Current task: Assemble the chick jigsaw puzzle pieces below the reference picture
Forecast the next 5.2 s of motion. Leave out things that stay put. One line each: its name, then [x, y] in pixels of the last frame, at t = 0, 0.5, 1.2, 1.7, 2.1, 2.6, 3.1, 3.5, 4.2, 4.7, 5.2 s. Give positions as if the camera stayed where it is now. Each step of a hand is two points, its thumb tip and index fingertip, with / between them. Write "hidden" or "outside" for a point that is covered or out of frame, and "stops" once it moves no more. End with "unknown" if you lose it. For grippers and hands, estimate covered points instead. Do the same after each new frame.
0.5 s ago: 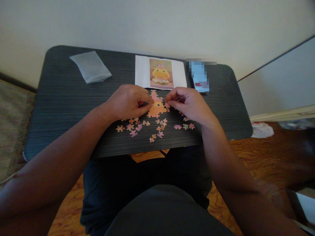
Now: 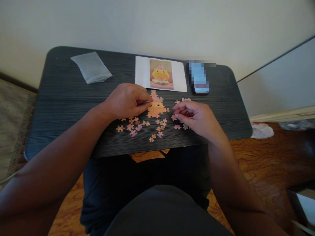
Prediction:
pale orange jigsaw piece: [146, 123] [146, 123] [145, 123] [147, 128] [152, 117] [154, 117] [151, 123] stops
left hand: [149, 104]/[151, 106] [147, 101]/[147, 103] [138, 99]/[137, 101] [140, 100]/[138, 101] [144, 99]/[142, 101] [144, 99]/[142, 100] [140, 99]/[139, 100] [133, 102]/[134, 102] [127, 106]/[127, 104] [127, 109]/[126, 108] [128, 108]/[128, 108]
right hand: [174, 116]/[173, 112] [168, 122]/[167, 122] [149, 126]/[149, 124] [153, 127]/[152, 130] [150, 119]/[148, 114] [153, 115]/[152, 112] [152, 122]/[149, 122] [158, 117]/[156, 119] [183, 105]/[177, 104] [185, 105]/[180, 105] [185, 104]/[180, 103]

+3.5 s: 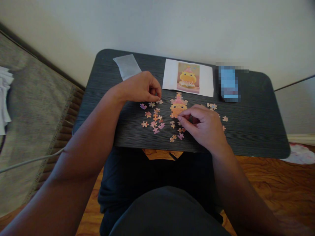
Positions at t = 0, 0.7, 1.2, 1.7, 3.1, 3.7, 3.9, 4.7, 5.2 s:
orange jigsaw piece: hidden hidden hidden hidden [168, 109] [176, 105] [177, 106] [186, 106] [195, 108]
left hand: [159, 101]/[159, 101] [152, 104]/[152, 102] [152, 107]/[151, 106] [153, 106]/[154, 106] [167, 114]/[162, 110] [175, 108]/[170, 111] [176, 109]/[170, 110] [173, 106]/[168, 108] [172, 103]/[169, 103]
right hand: [182, 118]/[179, 120] [209, 110]/[202, 108] [211, 109]/[205, 109] [211, 109]/[206, 107] [202, 108]/[197, 104] [180, 108]/[179, 107] [181, 107]/[180, 107] [186, 107]/[184, 104] [199, 107]/[195, 107]

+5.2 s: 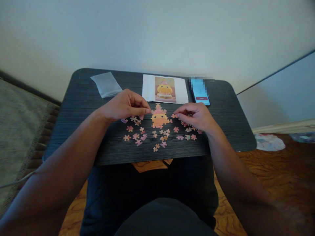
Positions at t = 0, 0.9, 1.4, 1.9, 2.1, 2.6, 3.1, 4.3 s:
orange jigsaw piece: [174, 116] [171, 118] [171, 117] [172, 115] [174, 117] [178, 126] stops
left hand: [150, 115]/[149, 115] [151, 116]/[151, 116] [151, 117]/[151, 116] [150, 113]/[149, 113] [146, 113]/[145, 111] [138, 118]/[138, 117] [126, 122]/[128, 122] [129, 129]/[129, 130]
right hand: [177, 115]/[174, 115] [174, 117]/[170, 117] [173, 117]/[170, 117] [175, 116]/[173, 115] [176, 117]/[175, 117] [179, 124]/[180, 127] [184, 117]/[182, 120] [181, 115]/[180, 117]

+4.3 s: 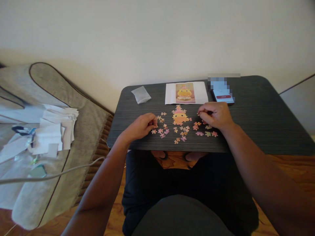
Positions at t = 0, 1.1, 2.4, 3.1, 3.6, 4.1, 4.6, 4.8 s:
pink and yellow jigsaw piece: hidden [189, 106] [189, 113] stops
left hand: [155, 126]/[155, 127] [172, 101]/[171, 100] [171, 105]/[172, 106] [178, 118]/[183, 117] [178, 116]/[182, 117] [178, 116]/[181, 118] stops
right hand: [200, 114]/[199, 116] [188, 108]/[186, 108] [188, 114]/[187, 112] [189, 116]/[188, 114] [189, 115]/[187, 113] [191, 115]/[187, 114] stops

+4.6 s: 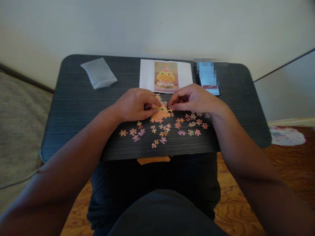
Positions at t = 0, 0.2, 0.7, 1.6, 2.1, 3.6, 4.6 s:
left hand: [157, 109]/[159, 112] [157, 110]/[159, 112] [158, 111]/[162, 111] [160, 113]/[160, 115] [160, 113]/[160, 115] [161, 114]/[165, 114] [162, 118]/[167, 123]

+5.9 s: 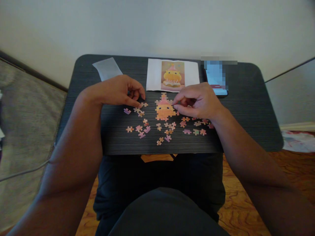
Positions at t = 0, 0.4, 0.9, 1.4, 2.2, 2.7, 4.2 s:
left hand: [144, 104]/[143, 101] [146, 105]/[143, 105] [143, 107]/[142, 105] [142, 108]/[141, 105] [142, 108]/[142, 105] [141, 107]/[139, 105] [130, 111]/[122, 105]
right hand: [173, 109]/[174, 108] [163, 129]/[160, 128] [170, 111]/[172, 116] [168, 114]/[168, 118] [172, 107]/[173, 110] [179, 100]/[181, 103] [213, 106]/[213, 106]

